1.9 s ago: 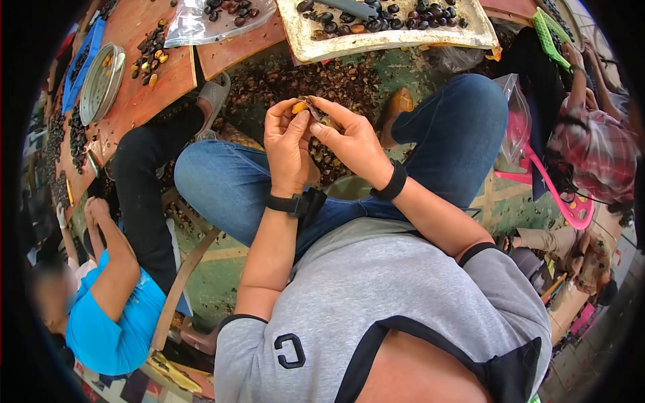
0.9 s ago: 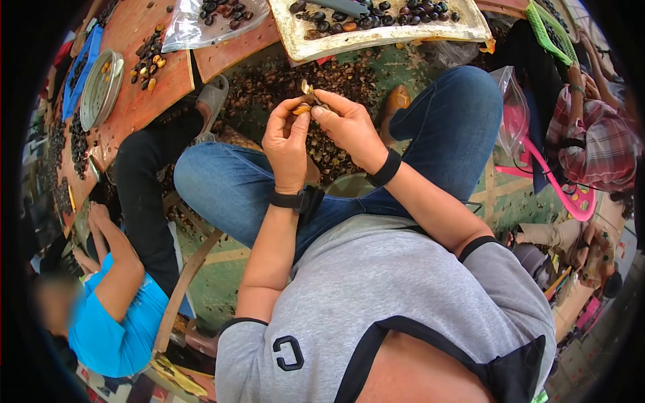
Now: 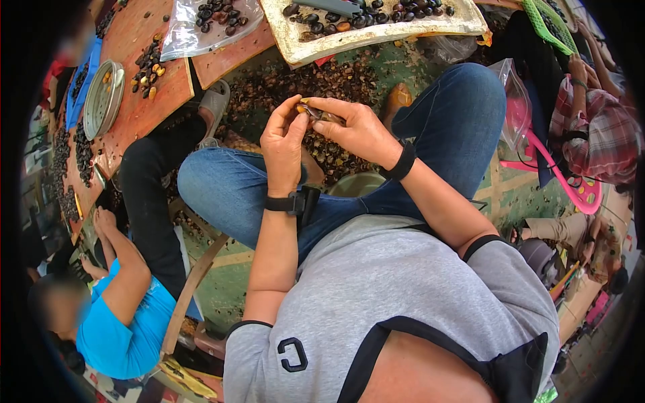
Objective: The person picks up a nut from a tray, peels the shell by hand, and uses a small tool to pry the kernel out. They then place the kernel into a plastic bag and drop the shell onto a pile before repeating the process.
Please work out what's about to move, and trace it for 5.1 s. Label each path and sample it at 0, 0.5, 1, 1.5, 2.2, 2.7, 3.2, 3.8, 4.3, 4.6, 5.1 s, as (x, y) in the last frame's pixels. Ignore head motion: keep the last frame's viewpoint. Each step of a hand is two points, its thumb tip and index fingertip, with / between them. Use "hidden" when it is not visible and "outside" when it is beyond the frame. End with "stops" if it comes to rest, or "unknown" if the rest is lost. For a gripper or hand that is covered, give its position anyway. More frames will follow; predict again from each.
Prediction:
small metal peeling knife: (319, 116) (320, 109) (319, 118) (319, 110) (321, 116) (325, 118) (327, 95) (324, 113) stops
right hand: (317, 128)/(312, 104) (320, 121)/(311, 106) (321, 131)/(315, 105) (321, 115)/(309, 103) (320, 128)/(313, 101) (321, 123)/(314, 97) (336, 100)/(329, 82) (328, 126)/(322, 90) (326, 126)/(320, 96) (328, 124)/(323, 97) (326, 120)/(321, 97)

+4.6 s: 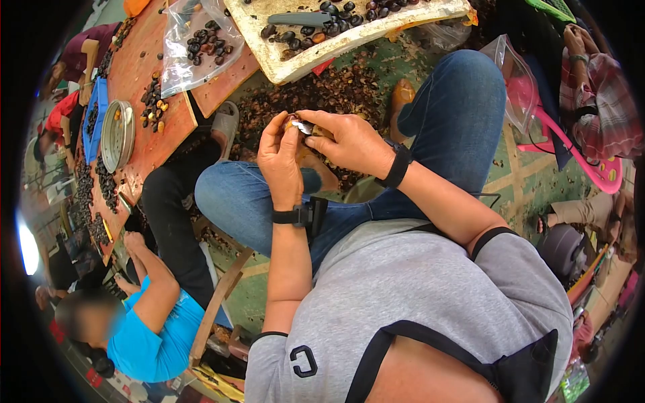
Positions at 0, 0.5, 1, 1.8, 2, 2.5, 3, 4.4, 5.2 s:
partly peeled nut with yellow kernel: (291, 122) (295, 123) (291, 119) (290, 118) (289, 121) (291, 123) (297, 125) (297, 123) (226, 148)
small metal peeling knife: (307, 129) (310, 126) (307, 127) (311, 115) (309, 130) (310, 128) (313, 122) (313, 123) (326, 98)
left hand: (290, 128)/(284, 113) (296, 127)/(288, 114) (291, 128)/(284, 114) (287, 126)/(281, 113) (287, 127)/(282, 114) (289, 129)/(287, 114) (295, 129)/(291, 113) (289, 125)/(290, 114) (216, 159)/(216, 137)
right hand: (312, 139)/(305, 113) (310, 135)/(303, 113) (307, 135)/(299, 109) (313, 125)/(303, 112) (307, 142)/(300, 110) (312, 139)/(302, 112) (317, 130)/(308, 114) (313, 129)/(304, 110) (330, 106)/(327, 84)

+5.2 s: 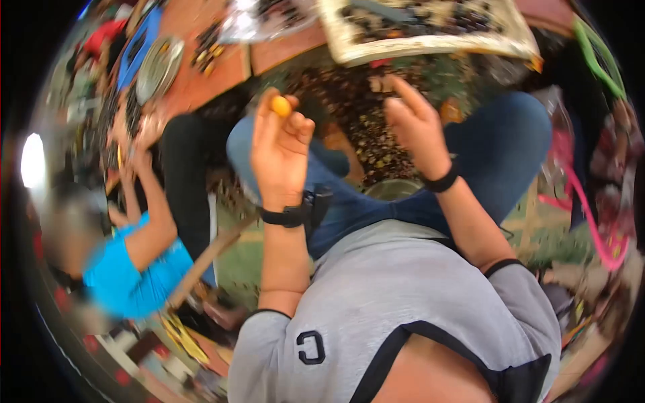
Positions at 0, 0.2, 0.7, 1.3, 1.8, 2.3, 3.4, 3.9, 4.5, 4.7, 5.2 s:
partly peeled nut with yellow kernel: (281, 106) (194, 173) hidden hidden hidden hidden hidden hidden hidden hidden hidden
small metal peeling knife: (388, 91) (368, 103) (368, 119) (371, 138) (392, 117) (370, 104) (369, 118) stops
dark brown nut in shell: hidden hidden hidden (273, 9) (286, 12) (348, 87) (355, 108) (351, 110) (352, 108) stops
left hand: (267, 114)/(273, 92) (183, 182)/(186, 164) (250, 157)/(254, 154) (277, 11)/(274, 4) (285, 18)/(289, 10) (347, 94)/(348, 80) (356, 113)/(358, 102) stops
right hand: (391, 100)/(392, 79) (372, 112)/(365, 96) (369, 128)/(365, 113) (370, 146)/(365, 132) (381, 118)/(381, 114) (377, 115)/(372, 81) (371, 125)/(362, 104) (367, 130)/(358, 108) (373, 123)/(364, 108) (367, 127)/(361, 102) (370, 125)/(365, 106)

